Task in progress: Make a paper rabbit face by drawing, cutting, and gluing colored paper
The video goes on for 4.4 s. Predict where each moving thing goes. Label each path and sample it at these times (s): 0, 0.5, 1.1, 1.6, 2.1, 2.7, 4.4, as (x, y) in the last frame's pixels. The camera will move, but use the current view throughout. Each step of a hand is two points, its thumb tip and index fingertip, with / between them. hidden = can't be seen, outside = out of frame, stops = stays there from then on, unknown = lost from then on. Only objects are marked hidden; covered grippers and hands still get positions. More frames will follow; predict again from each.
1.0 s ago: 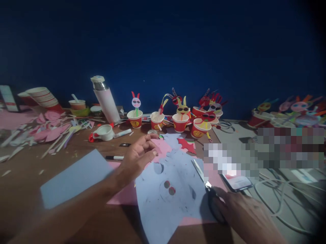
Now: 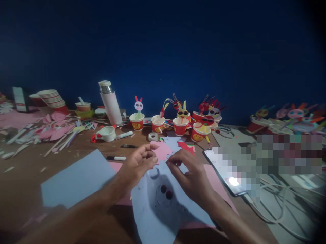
blue paper sheet with rabbit face: (164, 195) (164, 195) (164, 195) (165, 205) (162, 191) (157, 192) (157, 192)
small pink paper cutout: (169, 161) (166, 171) (168, 171) (169, 170) (167, 171) (164, 173) (159, 179)
left hand: (157, 156)/(157, 148) (164, 172)/(164, 174) (164, 172)/(166, 174) outside/(160, 220) (143, 231)/(154, 200) (136, 182)/(145, 176) (156, 221)/(159, 214)
right hand: (170, 162)/(169, 165) (168, 171)/(170, 176) (172, 171)/(174, 176) (171, 169)/(174, 174) (169, 170)/(172, 177) (168, 174)/(167, 176) (161, 176)/(162, 185)

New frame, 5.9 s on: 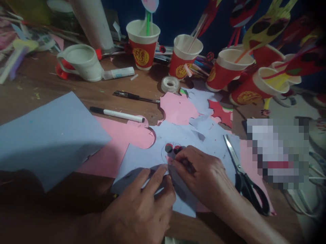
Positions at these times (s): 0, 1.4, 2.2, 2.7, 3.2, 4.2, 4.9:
left hand: (173, 216)/(171, 196) (177, 230)/(173, 197) (176, 222)/(171, 197) (175, 220)/(170, 197) (175, 222)/(170, 197) (175, 223)/(172, 198) (167, 196)/(174, 177)
right hand: (175, 159)/(176, 163) (190, 154)/(187, 153) (186, 169)/(175, 165) (184, 170)/(173, 165) (184, 170)/(174, 166) (184, 174)/(173, 167) (182, 176)/(173, 167)

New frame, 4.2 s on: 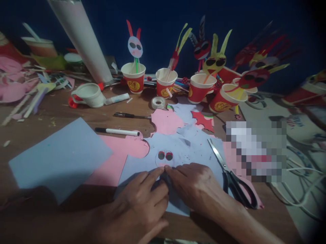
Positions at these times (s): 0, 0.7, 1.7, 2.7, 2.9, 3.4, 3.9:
left hand: (170, 220)/(167, 200) (162, 197)/(167, 180) (165, 195)/(165, 179) (162, 192)/(165, 171) (161, 194)/(166, 175) (158, 187)/(165, 171) (157, 184)/(163, 168)
right hand: (176, 177)/(167, 171) (175, 179)/(167, 172) (177, 176)/(165, 169) (181, 166)/(173, 165) (178, 165)/(173, 165) (171, 164)/(170, 164) (171, 164)/(170, 164)

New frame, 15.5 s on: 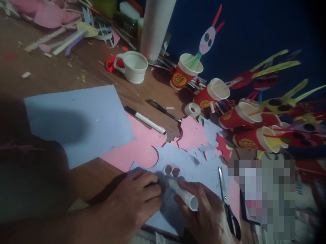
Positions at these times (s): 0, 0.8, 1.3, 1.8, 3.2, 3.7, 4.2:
white glue tube: (183, 195) (181, 193) (183, 190) (184, 193) (181, 196) (225, 211) (229, 241)
left hand: (158, 203)/(159, 207) (150, 200)/(157, 207) (153, 200)/(155, 207) (153, 196)/(159, 201) (149, 195)/(158, 201) (148, 192)/(160, 200) (143, 188)/(163, 189)
right hand: (180, 196)/(178, 187) (178, 196)/(174, 186) (179, 191)/(176, 182) (179, 196)/(178, 185) (179, 197)/(175, 188) (233, 214)/(222, 204) outside/(217, 224)

